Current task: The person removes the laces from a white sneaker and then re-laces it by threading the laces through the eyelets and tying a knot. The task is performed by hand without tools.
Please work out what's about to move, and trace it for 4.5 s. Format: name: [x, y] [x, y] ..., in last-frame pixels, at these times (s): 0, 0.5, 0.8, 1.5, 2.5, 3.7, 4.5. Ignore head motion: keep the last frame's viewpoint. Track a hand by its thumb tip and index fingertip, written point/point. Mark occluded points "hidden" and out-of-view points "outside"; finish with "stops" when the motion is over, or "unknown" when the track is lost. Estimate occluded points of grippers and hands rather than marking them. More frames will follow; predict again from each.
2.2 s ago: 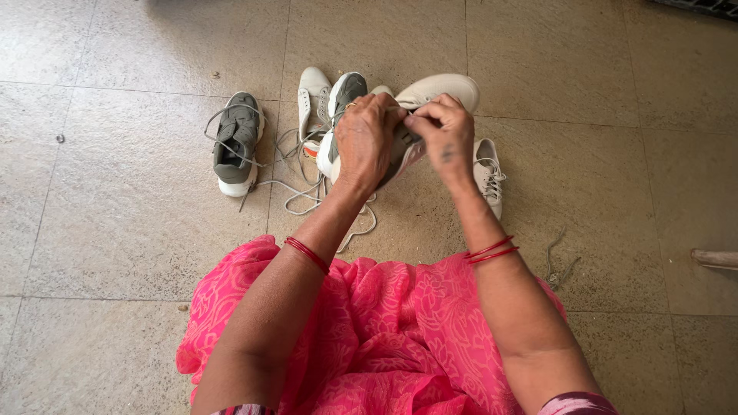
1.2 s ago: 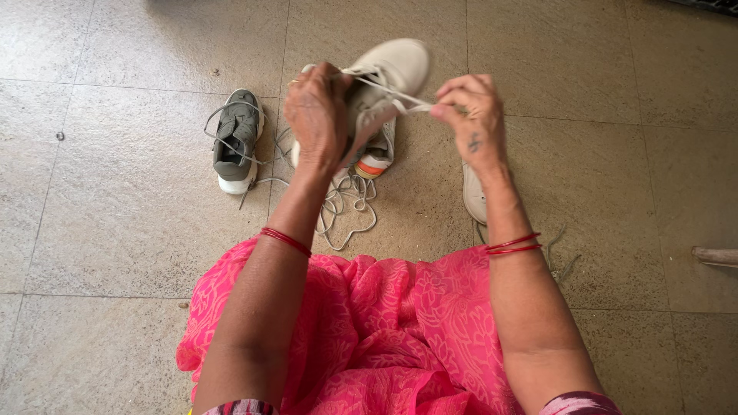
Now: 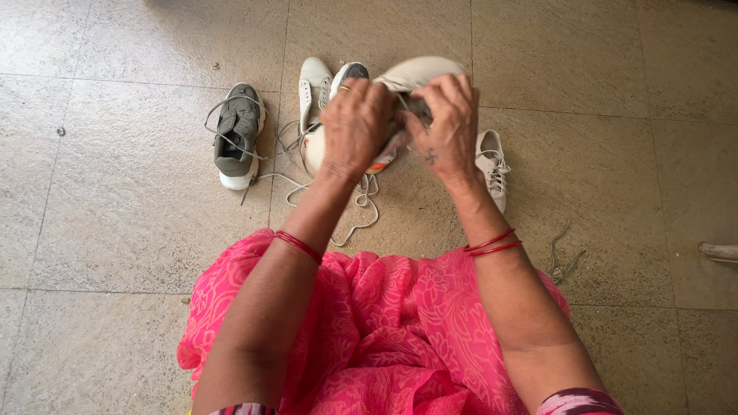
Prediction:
white sneaker: [394, 113] [358, 80] [406, 91] [415, 119] [421, 110] [423, 114] [422, 108]
white shoelace: [402, 100] [394, 93] [422, 105] [425, 133] [423, 117] [426, 110] [424, 108]
left hand: [400, 107]/[380, 102] [336, 55]/[324, 62] [378, 79]/[367, 81] [413, 126]/[416, 112] [411, 110]/[421, 103] [415, 117]/[421, 101] [414, 112]/[419, 94]
right hand: [401, 111]/[417, 100] [407, 114]/[422, 114] [450, 82]/[453, 71] [435, 91]/[444, 78] [435, 88]/[448, 69] [438, 94]/[449, 75] [442, 91]/[451, 73]

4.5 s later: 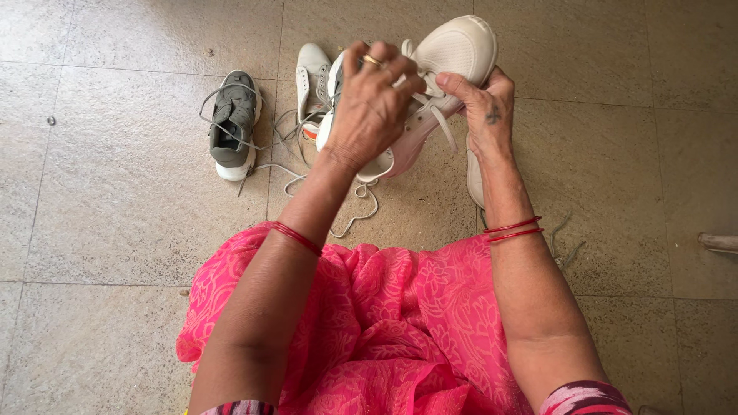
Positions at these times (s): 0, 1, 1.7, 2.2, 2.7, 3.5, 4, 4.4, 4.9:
white sneaker: [424, 98] [419, 95] [419, 101] [414, 97] [415, 95] [406, 123] [398, 126] [395, 108] [364, 87]
white shoelace: [427, 98] [411, 81] [414, 76] [403, 75] [411, 70] [413, 92] [414, 93] [407, 78] [417, 66]
left hand: [416, 103]/[422, 83] [387, 78]/[395, 71] [408, 102]/[418, 95] [360, 37]/[347, 2] [393, 96]/[393, 70] [394, 92]/[389, 92] [387, 86]/[379, 85] [380, 96]/[380, 79] [337, 59]/[333, 60]
right hand: [445, 81]/[454, 62] [447, 81]/[457, 62] [439, 81]/[449, 67] [450, 79]/[457, 64] [451, 77]/[460, 64] [408, 100]/[426, 94] [442, 95]/[454, 114] [422, 89]/[439, 83] [485, 68]/[479, 82]

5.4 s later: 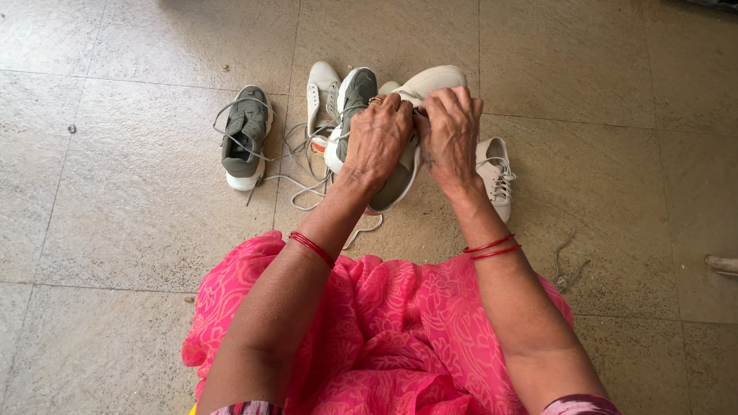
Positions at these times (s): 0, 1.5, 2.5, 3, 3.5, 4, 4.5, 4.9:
white sneaker: [413, 133] [577, 146] outside outside outside outside outside outside
white shoelace: [413, 100] [603, 143] outside outside outside outside outside outside
left hand: [402, 116]/[401, 106] [566, 138]/[563, 122] outside outside outside outside outside outside
right hand: [413, 111]/[422, 104] [633, 124]/[636, 117] outside outside outside outside outside outside

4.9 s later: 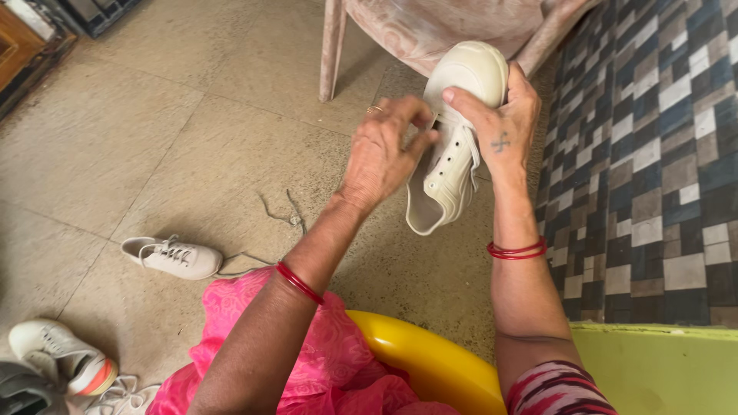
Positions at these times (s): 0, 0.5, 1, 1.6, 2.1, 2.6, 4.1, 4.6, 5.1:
white sneaker: [455, 136] [460, 111] [460, 117] [482, 120] [472, 124] [493, 133] [628, 66] [628, 73] [658, 80]
white shoelace: [464, 129] [451, 121] [466, 115] [455, 107] [460, 115] [490, 125] [685, 45] [688, 48] [718, 60]
left hand: [429, 132]/[425, 122] [433, 139]/[446, 104] [432, 100]/[426, 73] [442, 107]/[441, 103] [436, 109]/[436, 107] [462, 112]/[457, 109] unknown
right hand: [447, 91]/[474, 65] [447, 82]/[490, 57] [471, 74]/[491, 42] [487, 77]/[505, 46] [481, 89]/[500, 63] [506, 96]/[523, 65] outside outside outside

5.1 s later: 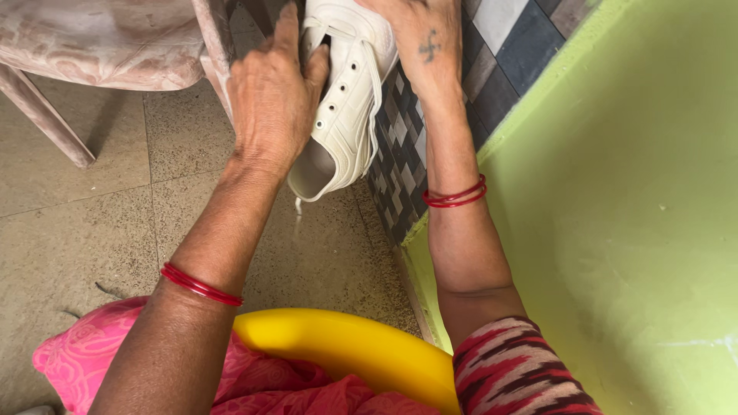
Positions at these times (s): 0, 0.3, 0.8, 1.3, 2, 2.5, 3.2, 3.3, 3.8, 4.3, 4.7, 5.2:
white sneaker: [344, 78] [352, 80] [331, 72] [212, 77] outside outside hidden hidden outside outside outside outside
white shoelace: [367, 55] [367, 68] [342, 42] [215, 44] outside hidden hidden hidden outside outside outside outside
left hand: [316, 54]/[287, 18] [315, 65]/[306, 62] [288, 45]/[282, 60] [155, 64]/[152, 70] outside unknown
right hand: [361, 3]/outside [365, 15]/outside [343, 62]/outside [216, 133]/[259, 6] outside unknown

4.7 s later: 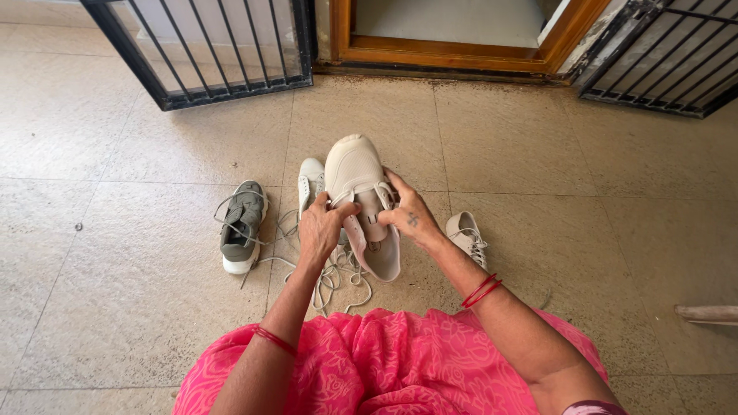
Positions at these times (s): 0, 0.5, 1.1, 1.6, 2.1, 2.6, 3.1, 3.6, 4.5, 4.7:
white sneaker: [362, 205] [365, 213] [238, 195] [154, 211] [179, 202] [188, 196] [209, 200] [214, 198] stops
white shoelace: [376, 189] [379, 194] [252, 173] [163, 186] [185, 172] [180, 169] [219, 184] [229, 189] [237, 192] [240, 191]
left hand: [354, 209]/[337, 208] [361, 213]/[333, 205] [228, 197]/[198, 193] [133, 208]/[109, 214] [189, 194]/[109, 191] [200, 191]/[118, 185] [260, 205]/[115, 171] [248, 209]/[125, 162] [252, 196]/[124, 159] [251, 198]/[126, 159]
right hand: [384, 223]/[385, 167] [382, 228]/[396, 177] [264, 208]/[267, 162] [177, 190]/[185, 180] [222, 172]/[212, 166] [259, 154]/[256, 157] [231, 190]/[244, 193] [248, 195]/[256, 200] [263, 203]/[273, 208] [268, 204]/[277, 209]

